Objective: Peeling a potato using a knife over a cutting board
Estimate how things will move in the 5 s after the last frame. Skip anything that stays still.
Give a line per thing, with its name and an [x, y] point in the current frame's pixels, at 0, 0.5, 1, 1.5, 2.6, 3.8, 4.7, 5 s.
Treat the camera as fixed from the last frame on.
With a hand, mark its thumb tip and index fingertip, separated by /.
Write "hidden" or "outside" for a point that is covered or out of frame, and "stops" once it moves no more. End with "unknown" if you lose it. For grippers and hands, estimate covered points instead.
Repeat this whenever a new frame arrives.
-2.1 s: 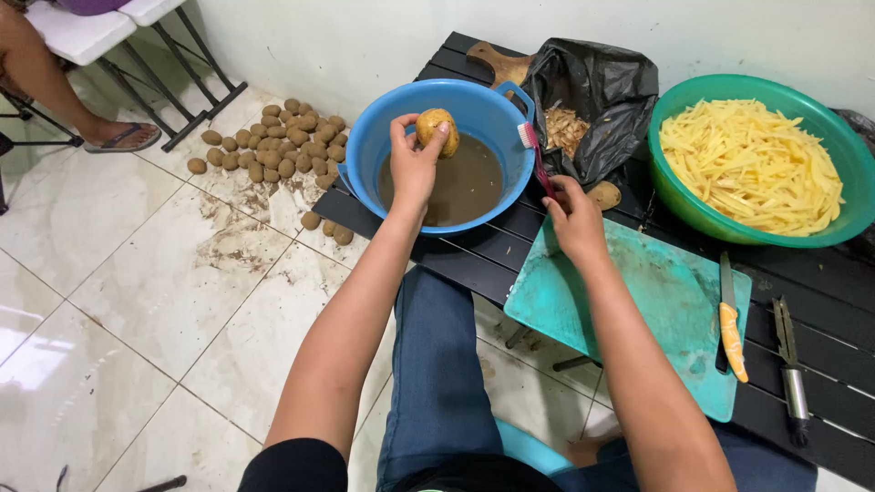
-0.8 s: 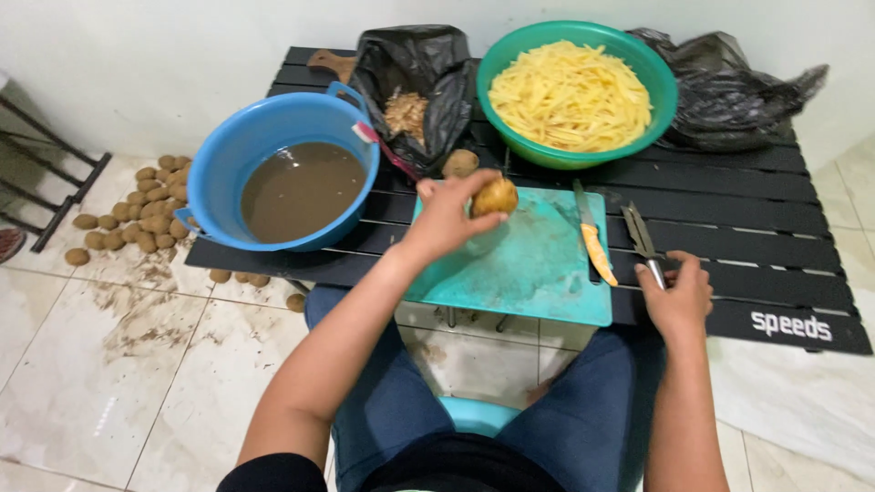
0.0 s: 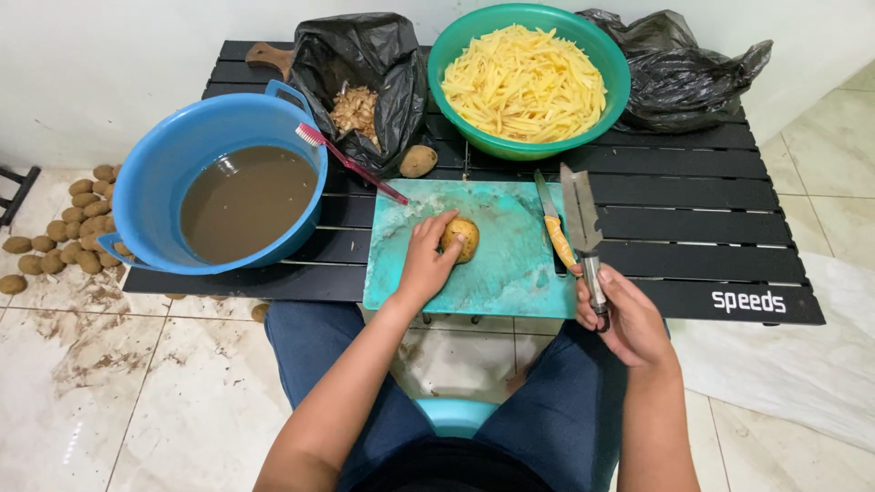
potato: [461, 239] [473, 230] [473, 232] [468, 225] [457, 236] [463, 264] [453, 249] [452, 236]
metal peeler knife: [587, 246] [554, 261] [544, 259] [530, 268] [485, 275] [480, 261] [491, 254] [480, 273]
left hand: [460, 242]/[458, 213] [472, 231]/[472, 202] [487, 249]/[473, 207] [485, 239]/[464, 201] [444, 213]/[450, 216] [455, 237]/[458, 228] [449, 229]/[450, 231] [436, 213]/[460, 221]
right hand: [601, 276]/[570, 265] [552, 287]/[560, 271] [545, 289]/[566, 281] [534, 290]/[543, 283] [499, 290]/[503, 285] [493, 278]/[494, 279] [507, 274]/[508, 276] [493, 288]/[494, 290]

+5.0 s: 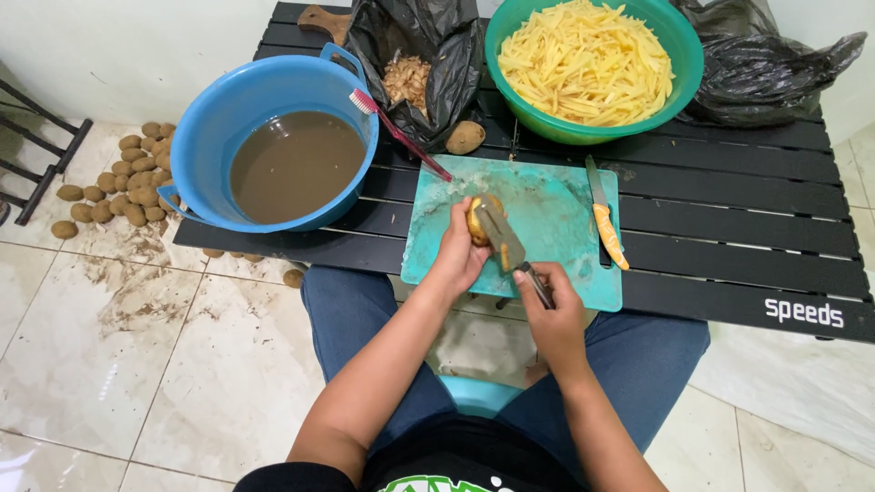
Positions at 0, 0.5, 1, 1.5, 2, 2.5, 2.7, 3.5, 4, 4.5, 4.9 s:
potato: [483, 220] [490, 216] [480, 215] [488, 228] [496, 234] [485, 206] [481, 207] [482, 207] [484, 220] [483, 231] [502, 238]
metal peeler knife: [514, 256] [510, 255] [509, 250] [511, 224] [529, 203] [513, 240] [511, 241] [513, 244] [515, 247] [515, 239] [535, 213]
left hand: [469, 196]/[492, 206] [468, 199]/[497, 207] [461, 190]/[487, 197] [476, 203]/[495, 217] [481, 210]/[501, 222] [463, 187]/[493, 198] [461, 190]/[477, 197] [460, 193]/[474, 202] [463, 203]/[484, 204] [468, 205]/[481, 208] [488, 215]/[502, 220]
right hand: [523, 273]/[523, 275] [516, 274]/[524, 273] [518, 271]/[521, 272] [519, 244]/[521, 246] [538, 221]/[543, 224] [519, 262]/[524, 260] [519, 259]/[523, 257] [521, 264]/[526, 264] [523, 265]/[526, 266] [522, 261]/[524, 262] [544, 234]/[548, 240]

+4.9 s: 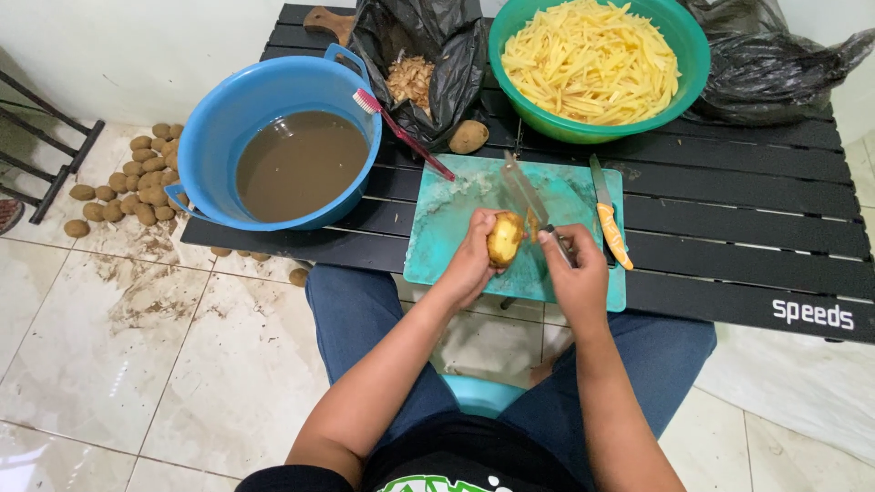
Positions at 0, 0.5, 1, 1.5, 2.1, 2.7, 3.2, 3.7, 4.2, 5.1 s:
potato: [505, 238] [489, 224] [484, 221] [490, 220] [486, 225] [490, 235] [496, 229] [488, 238] [497, 230] [502, 233]
metal peeler knife: [539, 213] [526, 246] [530, 240] [544, 233] [525, 253] [525, 239] [542, 224] [525, 247] [547, 227] [545, 239]
left hand: [491, 215]/[505, 220] [471, 205]/[488, 205] [472, 200]/[495, 206] [478, 199]/[495, 190] [472, 203]/[487, 216] [477, 214]/[489, 223] [479, 212]/[493, 208] [469, 217]/[483, 219] [479, 215]/[493, 213] [487, 214]/[500, 219]
right hand: [547, 235]/[551, 240] [530, 262]/[536, 263] [536, 257]/[546, 258] [548, 253]/[555, 251] [531, 272]/[538, 271] [533, 261]/[538, 263] [548, 241]/[555, 244] [531, 266]/[536, 264] [555, 244]/[560, 246] [550, 259]/[559, 259]

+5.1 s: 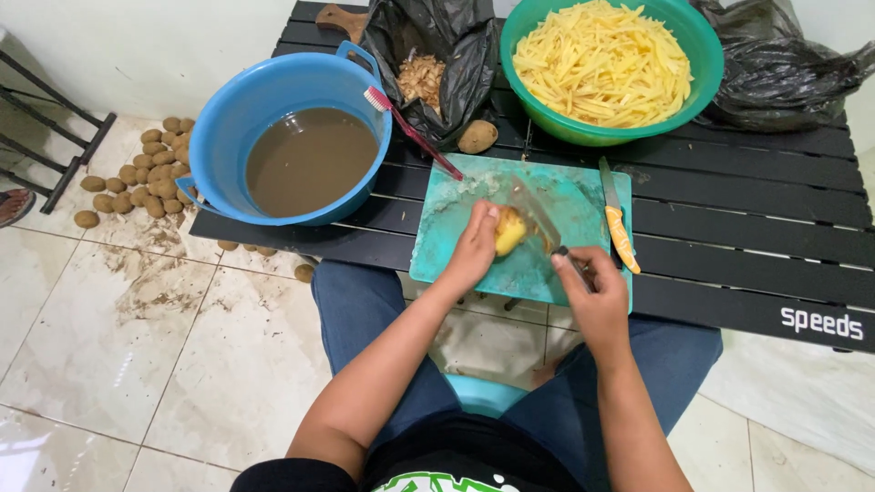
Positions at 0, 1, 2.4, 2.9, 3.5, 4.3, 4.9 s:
potato: [509, 231] [506, 230] [500, 239] [519, 241] [498, 225] [491, 215] [498, 221]
metal peeler knife: [551, 238] [552, 236] [542, 254] [559, 231] [536, 252] [531, 249] [523, 251]
left hand: [494, 212]/[507, 217] [491, 212]/[501, 225] [486, 211]/[497, 224] [506, 221]/[520, 223] [485, 200]/[503, 206] [477, 201]/[497, 202] [478, 201]/[503, 203]
right hand: [556, 259]/[565, 259] [555, 254]/[565, 255] [550, 276]/[556, 277] [566, 250]/[571, 253] [543, 273]/[547, 277] [543, 269]/[548, 273] [530, 271]/[536, 276]

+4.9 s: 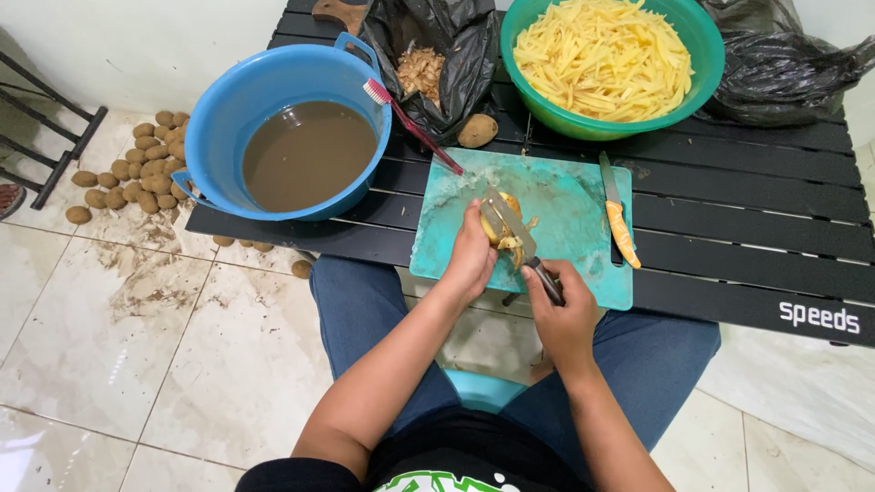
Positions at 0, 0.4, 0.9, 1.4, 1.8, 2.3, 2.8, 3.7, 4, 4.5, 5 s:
potato: [498, 219] [501, 228] [498, 230] [511, 236] [486, 211] [493, 226] [501, 220] [500, 228] stops
metal peeler knife: [524, 249] [528, 230] [522, 218] [543, 214] [525, 246] [530, 239] [551, 229] [549, 249] [548, 257] [551, 246] [540, 241]
left hand: [478, 199]/[503, 201] [485, 204]/[502, 205] [479, 207]/[501, 212] [487, 214]/[512, 217] [464, 197]/[487, 193] [477, 201]/[495, 199] [476, 201]/[499, 192] [484, 207]/[504, 197] [483, 211]/[500, 202] [475, 208]/[499, 204] [474, 207]/[495, 205]
right hand: [531, 269]/[537, 274] [535, 252]/[539, 257] [526, 239]/[533, 245] [549, 236]/[554, 241] [534, 268]/[537, 269] [535, 263]/[543, 264] [559, 246]/[563, 250] [561, 274]/[567, 270] [556, 280]/[562, 282] [556, 265]/[561, 268] [544, 267]/[551, 269]

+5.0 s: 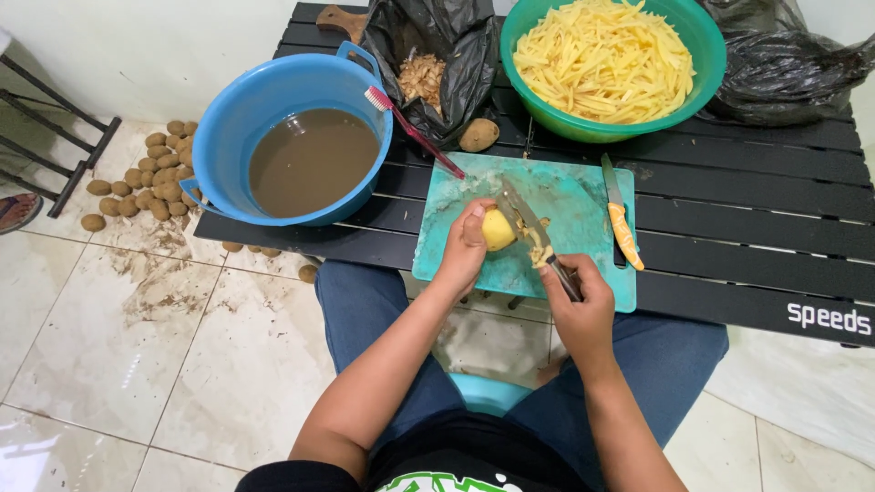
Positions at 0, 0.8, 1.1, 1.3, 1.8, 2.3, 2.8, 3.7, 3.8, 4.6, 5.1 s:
potato: [498, 228] [485, 209] [489, 211] [487, 212] [486, 202] [496, 214] [496, 210] [495, 213] [497, 216] [497, 216] [505, 226]
metal peeler knife: [541, 242] [509, 263] [519, 254] [524, 243] [521, 241] [532, 226] [535, 240] [541, 247] [538, 249] [539, 252] [547, 235]
left hand: [476, 210]/[496, 207] [464, 194]/[495, 203] [470, 193]/[498, 201] [473, 188]/[500, 199] [469, 173]/[493, 192] [481, 187]/[509, 203] [481, 187]/[504, 205] [484, 189]/[504, 203] [485, 190]/[507, 208] [484, 189]/[505, 209] [499, 194]/[516, 218]
right hand: [546, 268]/[553, 270] [521, 282]/[526, 281] [530, 274]/[536, 272] [531, 264]/[536, 263] [530, 262]/[534, 262] [535, 252]/[543, 254] [544, 259]/[547, 264] [549, 267]/[555, 270] [546, 269]/[551, 271] [549, 271]/[552, 273] [553, 259]/[560, 263]

